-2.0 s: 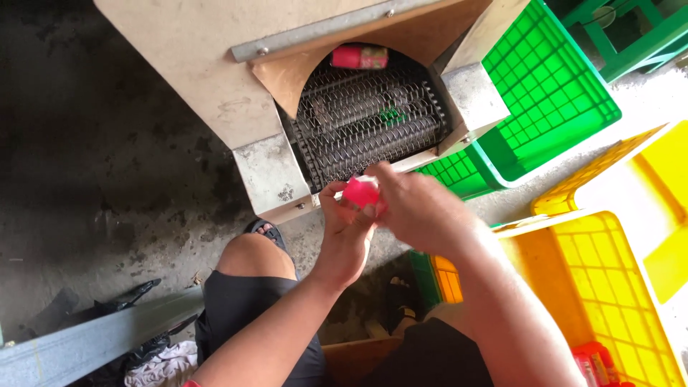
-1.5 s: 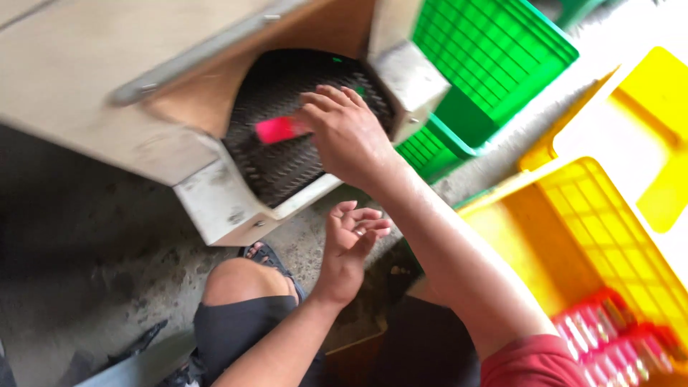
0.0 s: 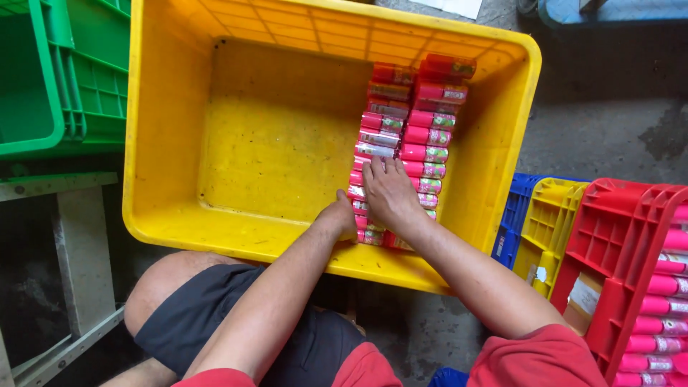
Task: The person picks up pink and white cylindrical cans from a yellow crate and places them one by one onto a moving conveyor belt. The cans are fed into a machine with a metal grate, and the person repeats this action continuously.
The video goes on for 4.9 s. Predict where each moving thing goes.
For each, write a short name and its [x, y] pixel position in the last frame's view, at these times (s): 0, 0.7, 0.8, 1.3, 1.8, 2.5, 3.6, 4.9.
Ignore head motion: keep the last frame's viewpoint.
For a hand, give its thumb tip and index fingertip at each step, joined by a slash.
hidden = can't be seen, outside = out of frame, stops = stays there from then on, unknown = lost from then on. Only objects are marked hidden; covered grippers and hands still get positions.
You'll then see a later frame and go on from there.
bunch of pink and white cans: [365, 193] [359, 196] [353, 197] [351, 187] [315, 174] outside outside outside
left hand: [355, 243]/[342, 202] [345, 204]/[329, 203] [341, 194]/[329, 201] [337, 173]/[338, 188] [313, 162]/[311, 168] outside outside outside
right hand: [373, 199]/[370, 165] [363, 220]/[373, 172] [357, 214]/[370, 168] [345, 205]/[355, 172] [294, 202]/[327, 133] outside outside outside

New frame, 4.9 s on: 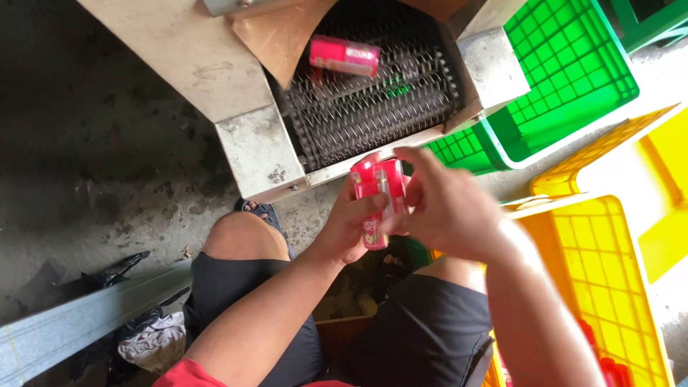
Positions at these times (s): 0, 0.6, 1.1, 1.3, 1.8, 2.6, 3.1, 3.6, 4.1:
bunch of pink and white cans: [377, 198] [386, 209] [380, 205] [379, 205] [385, 215] [381, 201] [378, 206] [389, 204] [394, 141]
pink and white can: [393, 188] [402, 100] [367, 56] [367, 56] [367, 56] hidden hidden hidden hidden
pink and white can: hidden hidden hidden [399, 188] [362, 94] [332, 42] hidden hidden hidden
pink and white can: hidden hidden hidden hidden hidden [398, 194] [398, 96] [365, 54] [365, 54]
left hand: [381, 200]/[381, 157] [387, 207]/[387, 164] [373, 198]/[393, 171] [378, 197]/[387, 169] [375, 187]/[400, 184] [384, 194]/[387, 179] [377, 196]/[383, 184] [385, 196]/[380, 166] [389, 193]/[374, 168]
right hand: [389, 232]/[401, 154] [407, 111]/[394, 61] [413, 170]/[406, 132] [400, 216]/[391, 157] [382, 105]/[356, 83] [391, 213]/[397, 167] [398, 100]/[414, 69] [397, 206]/[407, 163] [408, 165]/[416, 140]

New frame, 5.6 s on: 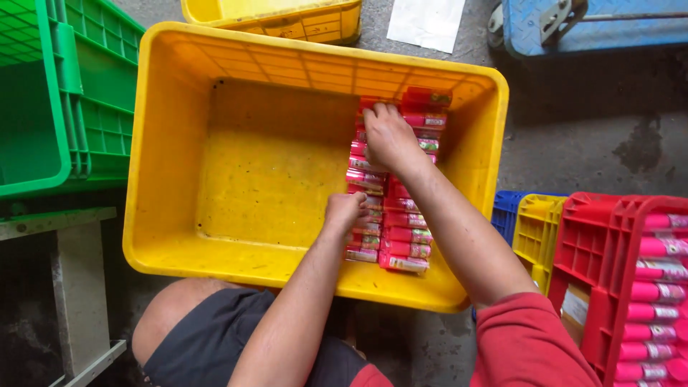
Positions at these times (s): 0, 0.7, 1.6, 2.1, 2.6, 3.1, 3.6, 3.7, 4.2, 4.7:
bunch of pink and white cans: [367, 172] [351, 169] [103, 247] outside outside outside outside outside outside outside
left hand: [370, 201]/[366, 204] [354, 178]/[350, 182] [79, 249]/[85, 224] outside outside outside outside outside outside outside
right hand: [372, 147]/[369, 116] [362, 169]/[359, 149] [101, 282]/[79, 251] outside outside outside outside outside outside outside

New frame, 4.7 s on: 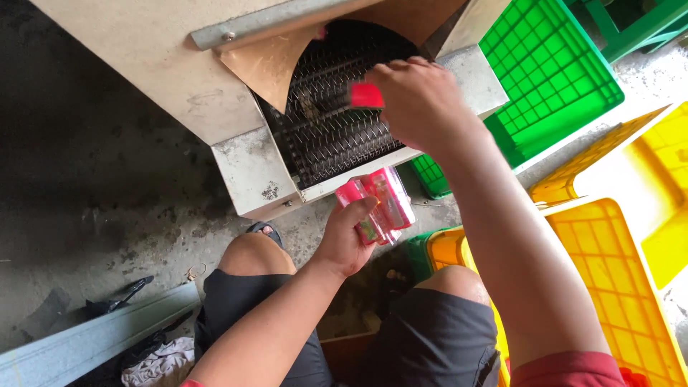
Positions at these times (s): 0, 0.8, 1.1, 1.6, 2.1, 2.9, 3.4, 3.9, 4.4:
bunch of pink and white cans: [376, 206] [374, 211] [374, 211] [363, 216] [384, 210] [388, 193] [356, 86] hidden hidden
pink and white can: [369, 95] [337, 44] hidden hidden hidden hidden hidden hidden hidden
pink and white can: hidden [354, 109] [351, 101] [335, 52] [335, 52] hidden hidden hidden hidden
pink and white can: hidden hidden hidden [395, 170] [330, 112] [319, 56] hidden hidden hidden
left hand: [367, 204]/[373, 182] [375, 200]/[374, 176] [368, 201]/[374, 170] [383, 199]/[379, 166] [382, 206]/[386, 185] [392, 202]/[373, 180] [405, 204]/[388, 179] [496, 276]/[503, 253] outside/[474, 370]
right hand: [392, 109]/[379, 82] [374, 118]/[358, 90] [383, 147]/[384, 105] [391, 196]/[386, 153] [351, 119]/[318, 76] [394, 216]/[395, 184] [382, 102]/[369, 71] [605, 363]/[601, 347] outside

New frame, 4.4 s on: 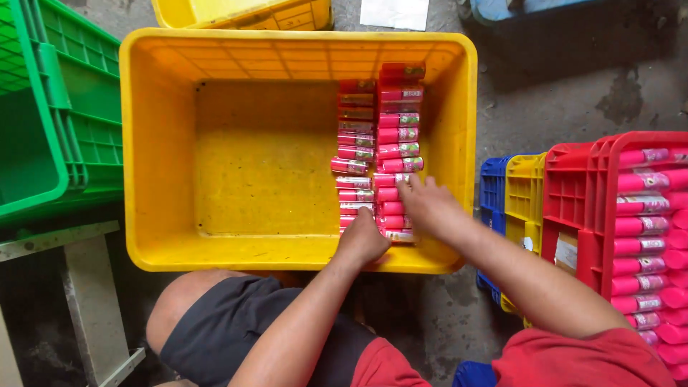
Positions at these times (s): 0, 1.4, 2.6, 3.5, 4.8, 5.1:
bunch of pink and white cans: [391, 204] [385, 203] [377, 189] [372, 187] outside outside
left hand: [390, 245]/[370, 222] [391, 219]/[379, 217] [380, 197]/[368, 200] [385, 188]/[368, 190] outside outside
right hand: [417, 215]/[404, 185] [398, 228]/[390, 189] [385, 205]/[387, 174] [380, 215]/[379, 170] outside outside

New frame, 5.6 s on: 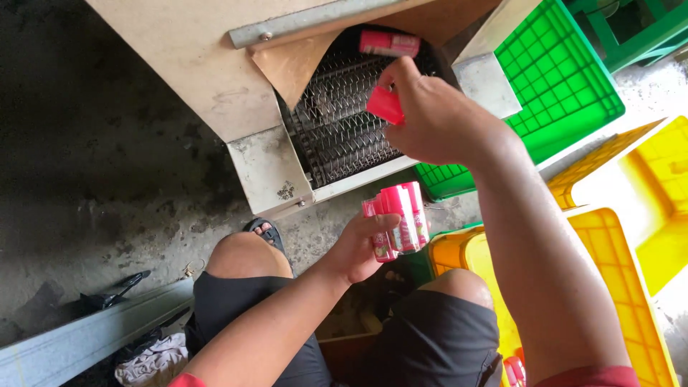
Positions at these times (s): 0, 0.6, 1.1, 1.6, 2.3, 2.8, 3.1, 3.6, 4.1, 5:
bunch of pink and white cans: [397, 220] [399, 209] [393, 206] [392, 217] [393, 214] [386, 222] [395, 218] [393, 216] [398, 225] [395, 137]
pink and white can: [387, 105] [362, 96] [362, 96] hidden hidden hidden hidden hidden hidden hidden
pink and white can: hidden hidden [417, 199] [397, 107] [390, 61] hidden hidden hidden hidden hidden
pink and white can: hidden hidden hidden hidden [407, 200] [351, 128] [348, 114] [332, 79] hidden hidden
pink and white can: hidden hidden hidden hidden hidden hidden hidden [412, 210] [384, 110] [366, 49]
left hand: [393, 222]/[405, 207] [392, 212]/[403, 196] [396, 201]/[395, 185] [397, 217]/[399, 203] [406, 215]/[407, 195] [397, 209]/[399, 191] [406, 208]/[400, 185] [415, 218]/[400, 193] [394, 228]/[396, 199] [417, 220]/[395, 189]
right hand: [398, 128]/[397, 83] [423, 151]/[423, 126] [411, 223]/[416, 170] [422, 113]/[392, 97] [392, 239]/[401, 181] [375, 141]/[354, 102] [387, 148]/[385, 115] [398, 240]/[403, 185] [405, 117]/[404, 104] [416, 157]/[412, 136]

